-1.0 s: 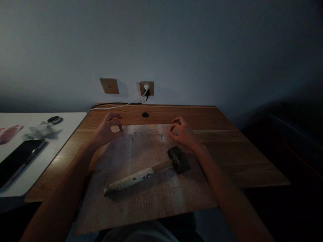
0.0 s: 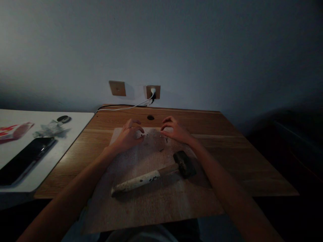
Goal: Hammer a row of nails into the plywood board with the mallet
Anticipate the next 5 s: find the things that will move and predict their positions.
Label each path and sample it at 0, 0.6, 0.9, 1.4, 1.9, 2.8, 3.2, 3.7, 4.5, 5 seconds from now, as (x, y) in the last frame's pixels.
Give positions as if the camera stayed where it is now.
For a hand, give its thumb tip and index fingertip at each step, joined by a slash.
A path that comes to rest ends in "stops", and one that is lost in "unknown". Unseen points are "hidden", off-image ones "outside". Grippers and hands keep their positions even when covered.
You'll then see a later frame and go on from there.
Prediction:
right hand: (161, 132)/(161, 132) (161, 136)/(161, 134) (161, 136)/(162, 135) (161, 136)/(162, 136) (160, 136)/(162, 135) (161, 133)/(161, 133) (159, 140)/(158, 139) (159, 138)/(158, 138) (159, 138)/(159, 138) (154, 134)/(154, 134)

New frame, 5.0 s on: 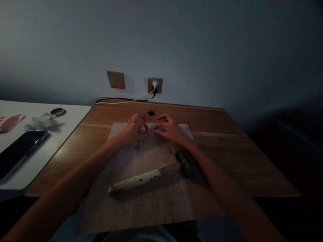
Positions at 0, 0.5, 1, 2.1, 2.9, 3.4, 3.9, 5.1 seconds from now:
left hand: (146, 133)/(147, 131) (145, 134)/(147, 132) (146, 133)/(146, 132) (151, 140)/(150, 139) (149, 140)/(151, 139) (147, 139)/(151, 136) stops
right hand: (154, 131)/(154, 131) (156, 133)/(156, 132) (156, 132)/(155, 131) (156, 138)/(155, 136) (157, 136)/(156, 136) (156, 139)/(155, 137) (157, 135)/(155, 134) (156, 137)/(155, 135)

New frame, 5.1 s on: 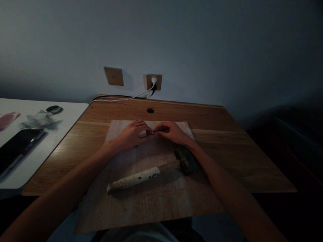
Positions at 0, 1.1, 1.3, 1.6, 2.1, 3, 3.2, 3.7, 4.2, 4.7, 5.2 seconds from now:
bunch of small metal nails: hidden hidden hidden hidden hidden hidden hidden (148, 142) (151, 144) (154, 143) (156, 144)
left hand: (148, 135)/(151, 134) (140, 127)/(143, 125) (141, 128)/(143, 126) (141, 127)/(143, 126) (142, 130)/(145, 129) (146, 146)/(149, 145) (147, 147)/(149, 145) (134, 150)/(141, 141) (138, 151)/(145, 148) (142, 149)/(150, 147) (145, 147)/(154, 146)
right hand: (155, 134)/(154, 133) (158, 140)/(160, 140) (166, 141)/(167, 142) (173, 148)/(173, 151) (168, 150)/(168, 151) (162, 142)/(156, 141) (161, 154)/(159, 145) (159, 150)/(154, 142) (162, 152)/(153, 142) (166, 160)/(157, 146) (171, 155)/(163, 149)

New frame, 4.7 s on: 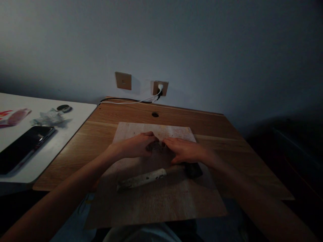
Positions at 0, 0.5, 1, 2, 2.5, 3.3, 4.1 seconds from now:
mallet with white handle: (165, 172) (165, 172) (165, 172) (165, 172) (165, 172) (164, 171) (171, 159)
left hand: (148, 151)/(156, 149) (151, 149)/(160, 149) (153, 151)/(157, 148) (151, 152)/(158, 150) (153, 150)/(158, 148) (142, 164)/(144, 157) (122, 225)/(130, 201)
right hand: (172, 162)/(163, 149) (176, 158)/(169, 152) (163, 152)/(160, 143) (162, 150)/(158, 151) (160, 148)/(155, 147) (171, 179)/(163, 164) (194, 160)/(192, 149)

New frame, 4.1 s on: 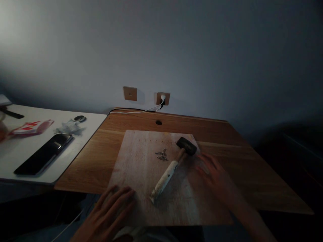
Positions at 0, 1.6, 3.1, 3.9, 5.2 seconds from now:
mallet with white handle: (175, 165) (175, 165) (214, 183) (224, 179) (226, 177)
plywood board: (161, 173) (134, 158) (172, 181) stops
right hand: (197, 166)/(195, 155) (160, 160)/(162, 150) (229, 198)/(211, 195) (228, 194)/(224, 180) (220, 175)/(222, 166)

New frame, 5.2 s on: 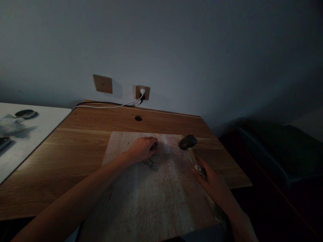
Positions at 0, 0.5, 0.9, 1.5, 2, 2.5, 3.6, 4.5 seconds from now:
mallet with white handle: (198, 168) (197, 168) (196, 168) (195, 167) (196, 166) (196, 166) (196, 161) (196, 162)
small metal nail: (156, 148) (155, 148) (155, 148) (159, 147) (175, 141) stops
left hand: (155, 149)/(155, 147) (155, 150)/(154, 148) (155, 150)/(154, 148) (156, 147)/(158, 146) (173, 141)/(174, 141) (169, 144)/(175, 143) (171, 145)/(177, 138) (171, 145)/(178, 138)
right hand: (193, 168)/(195, 159) (189, 163)/(193, 150) (186, 162)/(191, 149) (189, 161)/(190, 149) (192, 161)/(190, 149) (190, 161)/(189, 149) (191, 158)/(188, 144) (191, 159)/(188, 146)

